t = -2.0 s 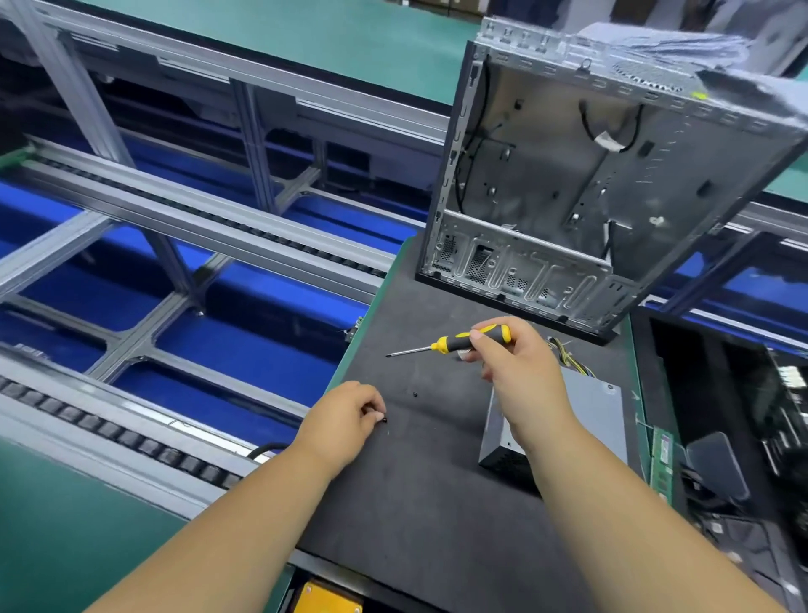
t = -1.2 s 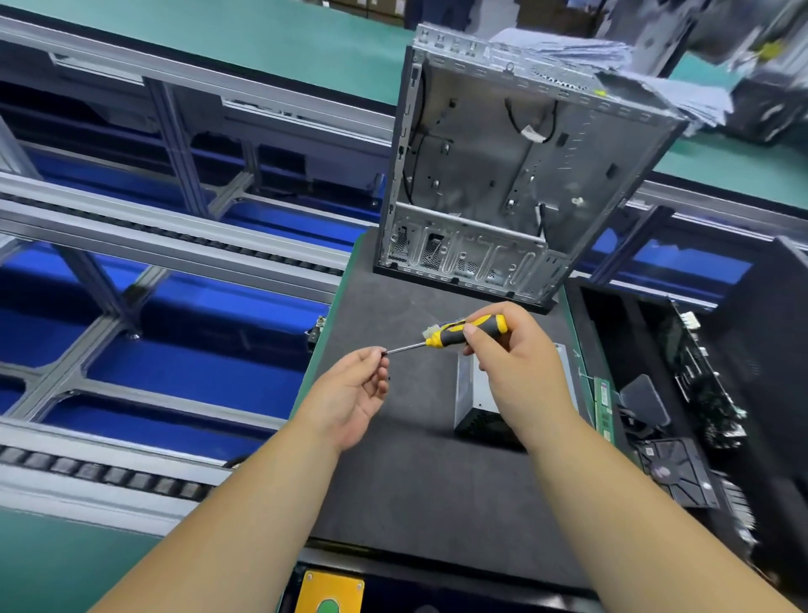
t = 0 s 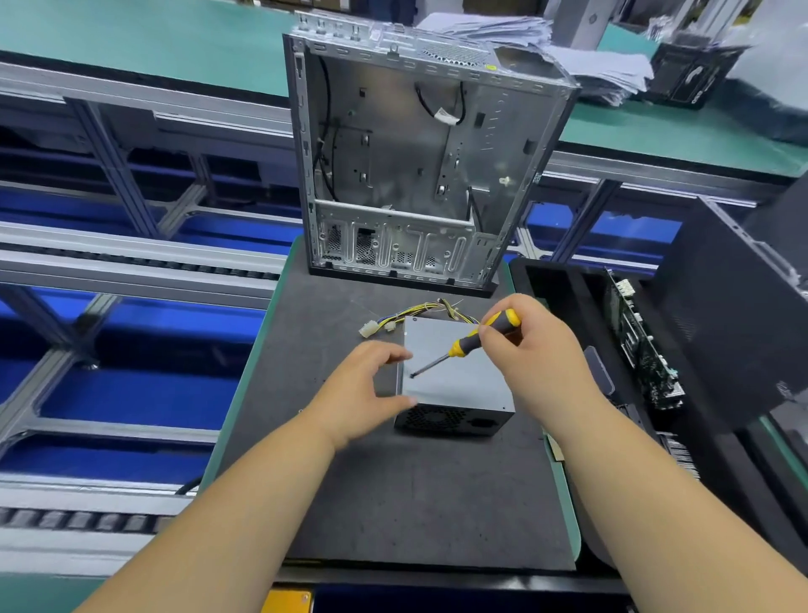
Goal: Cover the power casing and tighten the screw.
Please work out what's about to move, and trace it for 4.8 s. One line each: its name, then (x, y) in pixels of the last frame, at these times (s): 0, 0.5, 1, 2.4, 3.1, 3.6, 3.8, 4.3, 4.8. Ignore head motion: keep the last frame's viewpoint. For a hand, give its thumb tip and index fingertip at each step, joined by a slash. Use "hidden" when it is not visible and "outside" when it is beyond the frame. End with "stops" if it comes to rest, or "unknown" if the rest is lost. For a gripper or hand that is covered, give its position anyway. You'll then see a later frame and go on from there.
yellow and black screwdriver: (467, 344) (443, 360) (428, 361) (429, 359) (424, 360) (422, 361) (425, 364) stops
small dark screw: (412, 375) (406, 397) stops
left hand: (413, 399)/(413, 358) (411, 407)/(410, 392) (412, 404)/(405, 397) (413, 408)/(410, 400) (415, 407)/(411, 399) (404, 411)/(411, 393) (402, 412)/(411, 393) (397, 413)/(410, 394) (405, 408)/(408, 399)
right hand: (486, 332)/(486, 332) (454, 346)/(455, 345) (456, 345)/(424, 351) (432, 344)/(439, 328) (416, 338)/(433, 324) (418, 331)/(418, 320) (410, 323)/(440, 338) (421, 321)/(450, 332) (411, 319)/(460, 347)

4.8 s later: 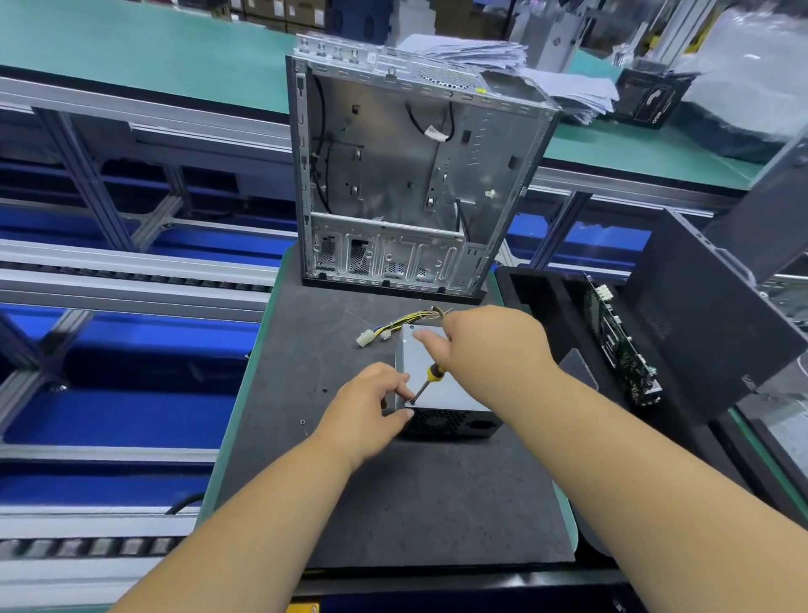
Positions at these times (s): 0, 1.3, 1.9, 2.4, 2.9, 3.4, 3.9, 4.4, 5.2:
right hand: (418, 326)/(466, 350) (426, 331)/(430, 319) (422, 330)/(458, 348) (423, 330)/(444, 341) (421, 331)/(456, 351) (425, 331)/(453, 343) (434, 339)/(424, 319) (427, 342)/(424, 330) (429, 354)/(436, 349)

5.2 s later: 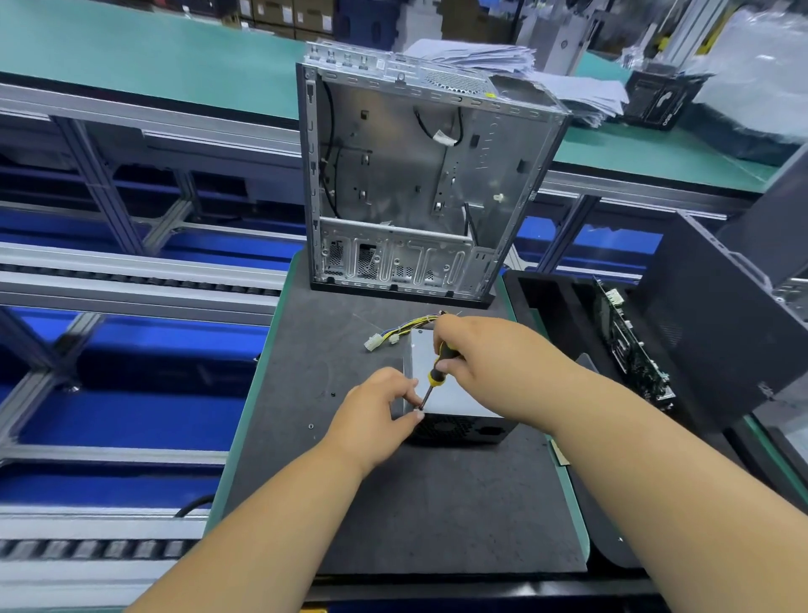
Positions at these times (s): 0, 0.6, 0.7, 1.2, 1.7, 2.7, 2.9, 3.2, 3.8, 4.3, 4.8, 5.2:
yellow and black screwdriver: (438, 374) (448, 365) (452, 349) (522, 338) (597, 347) (634, 369) (633, 360) (612, 369) (577, 381) (560, 378) stops
small dark screw: (333, 394) (334, 391) (334, 391) (358, 381) (513, 371) (550, 388) (549, 382) (619, 406) (592, 418) (556, 415) (581, 417) (586, 419)
left hand: (419, 414)/(419, 410) (347, 385)/(347, 371) (337, 395)/(335, 380) (353, 378)/(352, 386) (492, 372)/(498, 375) (530, 385)/(530, 385) (523, 372)/(528, 376) (498, 377)/(515, 375) (526, 422)/(528, 410) (511, 420)/(516, 411) stops
right hand: (438, 360)/(446, 355) (449, 336)/(475, 350) (461, 323)/(482, 339) (537, 321)/(545, 334) (624, 325)/(622, 335) (651, 362)/(657, 356) (651, 345)/(657, 345) (621, 353)/(630, 355) (583, 366)/(585, 361) (554, 361)/(555, 354) (541, 352)/(535, 334) (542, 351)/(557, 339)

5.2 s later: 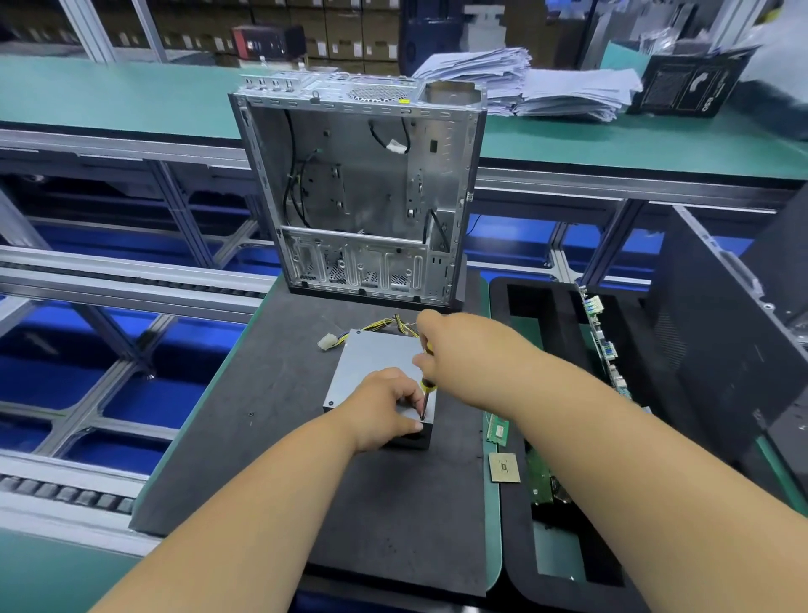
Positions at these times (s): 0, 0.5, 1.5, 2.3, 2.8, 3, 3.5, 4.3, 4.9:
right hand: (415, 349)/(430, 338) (423, 344)/(422, 333) (414, 335)/(442, 341) (409, 345)/(431, 343) (416, 344)/(438, 346) (423, 351)/(414, 327) (411, 344)/(435, 344) (413, 348)/(420, 344) (411, 349)/(426, 345)

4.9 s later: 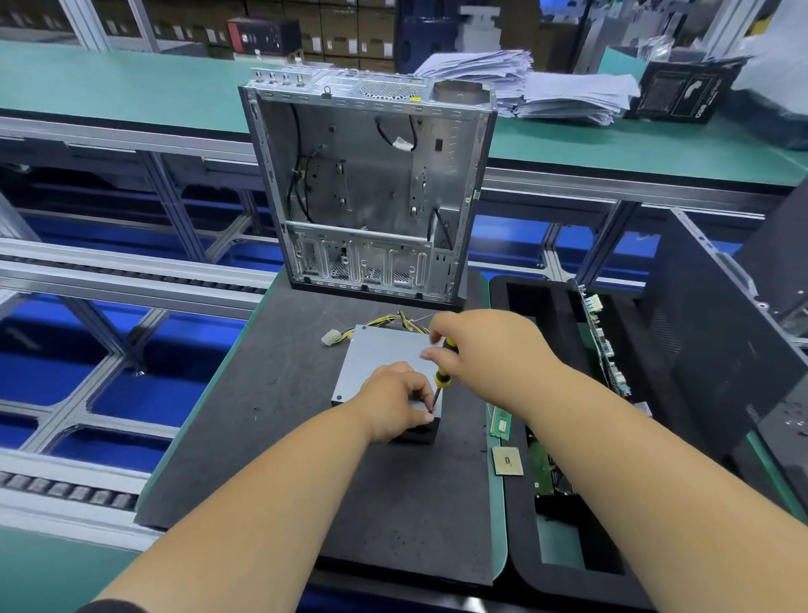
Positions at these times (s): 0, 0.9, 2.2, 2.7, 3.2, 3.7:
yellow and black screwdriver: (443, 377) (443, 373) (373, 337) (553, 403) (613, 446) (474, 456)
left hand: (430, 417)/(430, 410) (428, 418)/(429, 407) (257, 398)/(250, 405) (493, 415)/(497, 418) (516, 435)/(527, 438) (354, 443)/(362, 438)
right hand: (424, 343)/(438, 340) (437, 337)/(453, 334) (363, 360)/(360, 347) (534, 425)/(534, 422) (598, 472)/(598, 467) (458, 472)/(482, 471)

